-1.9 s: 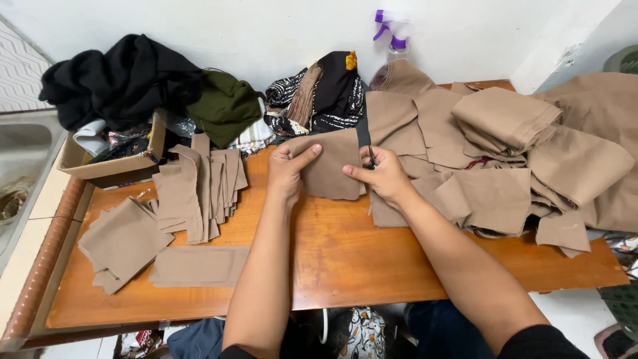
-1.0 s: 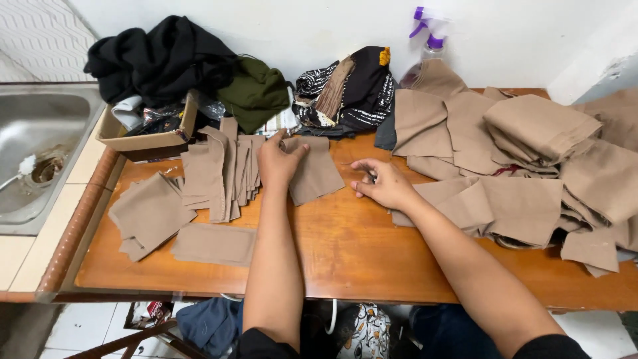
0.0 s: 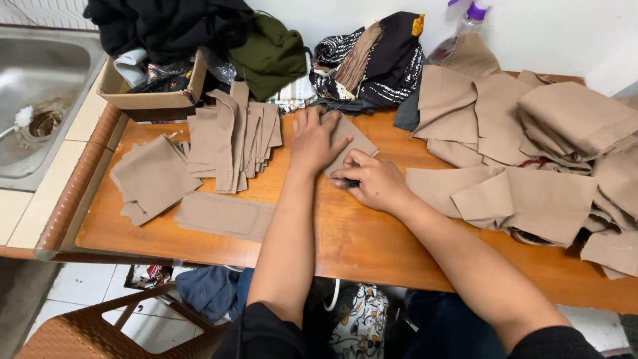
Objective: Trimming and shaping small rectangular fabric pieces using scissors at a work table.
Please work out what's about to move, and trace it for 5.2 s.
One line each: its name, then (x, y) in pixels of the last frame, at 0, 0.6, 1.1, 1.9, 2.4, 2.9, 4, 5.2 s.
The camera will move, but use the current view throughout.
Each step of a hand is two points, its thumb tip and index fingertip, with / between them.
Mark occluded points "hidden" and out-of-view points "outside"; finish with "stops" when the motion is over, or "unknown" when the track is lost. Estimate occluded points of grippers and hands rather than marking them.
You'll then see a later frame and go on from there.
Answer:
square tan fabric piece: (349, 146) (345, 148) (339, 150) (329, 171) (323, 198) (332, 214) (348, 231) (342, 221)
black thread snips: (346, 182) (371, 167) (470, 171) hidden hidden hidden hidden hidden
wooden brush with black bristles: (528, 237) (528, 237) (540, 238) (557, 240) (569, 284) outside (419, 249) (483, 297)
left hand: (347, 141)/(339, 118) (346, 140)/(338, 118) (336, 126)/(324, 113) (381, 237)/(355, 194) (342, 265)/(318, 228) (345, 266)/(325, 235) (336, 268)/(316, 214) (306, 243)/(324, 217)
right hand: (339, 185)/(338, 178) (355, 165)/(352, 169) (454, 163)/(442, 155) (577, 261)/(581, 229) (570, 302)/(577, 279) outside/(452, 342) (405, 255)/(435, 220) (465, 307)/(496, 264)

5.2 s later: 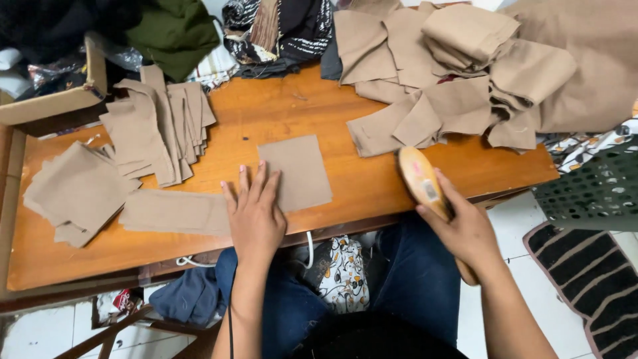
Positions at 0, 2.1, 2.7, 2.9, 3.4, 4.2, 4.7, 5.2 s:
square tan fabric piece: (297, 173) (261, 144) stops
black thread snips: hidden (494, 78) (445, 212) (439, 252) (440, 266) (438, 264) (449, 257) (458, 275)
wooden brush with black bristles: (429, 194) (507, 161) stops
long tan fabric piece: (451, 110) (419, 94) (379, 207) (368, 230) (367, 221) (397, 218) (405, 230) (426, 249)
right hand: (417, 209)/(433, 167) (483, 67)/(483, 86) (434, 188)/(436, 210) (434, 229)/(423, 258) (415, 265)/(411, 262) (423, 274)/(409, 255) (424, 251)/(418, 251) (442, 262)/(439, 260)

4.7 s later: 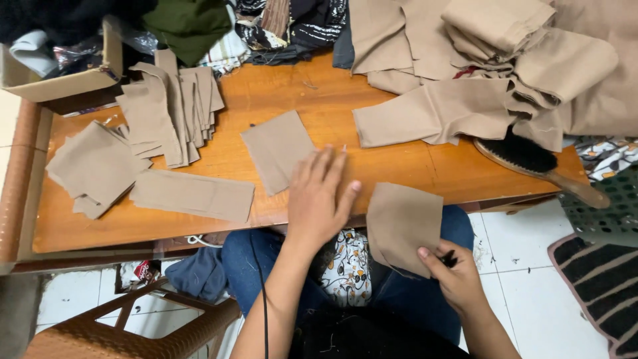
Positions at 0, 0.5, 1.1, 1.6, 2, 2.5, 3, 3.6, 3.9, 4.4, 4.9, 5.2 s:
black thread snips: (448, 259) (460, 278) (452, 276) (453, 280) stops
long tan fabric piece: (404, 227) (429, 248) (425, 269) (424, 271) stops
left hand: (355, 184)/(345, 155) (343, 252)/(330, 263) (274, 210)/(273, 220) (295, 196)/(290, 199) (303, 196)/(295, 195) (298, 214)/(289, 211) (289, 225)/(276, 222) (292, 229)/(277, 222) stops
right hand: (421, 251)/(416, 250) (444, 264)/(441, 261) (442, 261)/(444, 258) (445, 266)/(445, 268) (444, 269)/(444, 269) (445, 271)/(446, 275) (443, 269)/(442, 270) stops

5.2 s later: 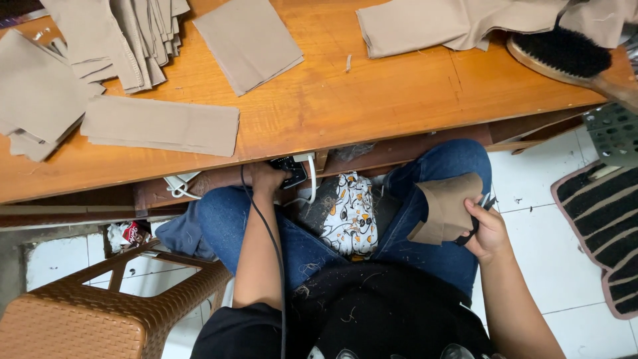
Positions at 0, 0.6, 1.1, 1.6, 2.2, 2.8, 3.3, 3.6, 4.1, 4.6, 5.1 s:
black thread snips: (476, 218) (477, 218) (479, 219) (478, 220) (477, 223) (448, 138) (425, 143) (408, 149) (383, 158) (413, 160) (415, 164)
long tan fabric piece: (446, 208) (447, 208) (449, 208) (449, 207) (447, 211) (393, 143) (344, 82) (344, 82) (345, 99) (346, 112) (346, 111)
left hand: (291, 177)/(266, 165) (295, 171)/(268, 163) (258, 140)/(277, 118) (293, 153)/(277, 155) (248, 149)/(269, 129) (332, 208)/(348, 185) (319, 82)/(324, 56) (355, 96)/(326, 65) (322, 109)/(322, 57) (293, 119)/(284, 69) (399, 240)/(380, 223)
right hand: (468, 203)/(466, 202) (469, 204)/(466, 202) (472, 204)/(468, 202) (470, 201)/(464, 202) (469, 203)/(465, 205) (416, 141)/(410, 128) (406, 126)/(400, 125) (372, 159)/(363, 150) (361, 152)/(355, 158) (385, 156)/(387, 166) (383, 169)/(381, 168)

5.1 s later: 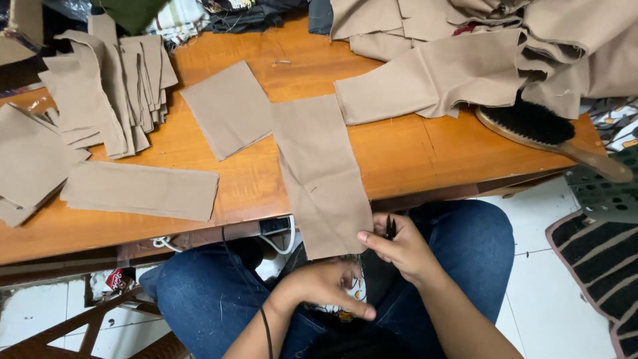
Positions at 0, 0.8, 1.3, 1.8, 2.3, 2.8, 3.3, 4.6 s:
black thread snips: (390, 229) (387, 231) (327, 147) (385, 198) (366, 252) (371, 254) stops
long tan fabric piece: (321, 177) (317, 181) (314, 184) (298, 166) (302, 161) (306, 161) stops
left hand: (373, 313)/(356, 291) (350, 233)/(352, 253) (346, 236)/(354, 248) (334, 217)/(337, 239) (343, 216)/(344, 245) (354, 215)/(353, 244) (350, 219)/(352, 241) (355, 219)/(352, 249)
right hand: (358, 235)/(356, 233) (380, 229)/(369, 232) (333, 147)/(315, 133) (380, 180)/(359, 182) (371, 230)/(358, 249) (372, 226)/(359, 253) stops

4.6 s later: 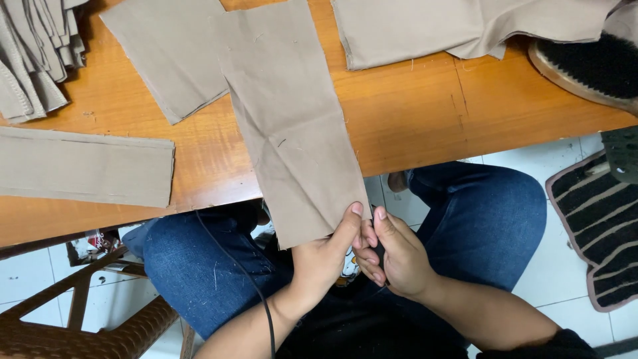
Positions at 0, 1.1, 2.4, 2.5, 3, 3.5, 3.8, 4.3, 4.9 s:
long tan fabric piece: (294, 124) (298, 126) (299, 130) (299, 130) (300, 131) (300, 133) stops
left hand: (359, 205)/(355, 245) (362, 206)/(369, 236) (357, 206)/(353, 243) (357, 206)/(353, 242) (358, 208)/(353, 240) (355, 210)/(352, 238) stops

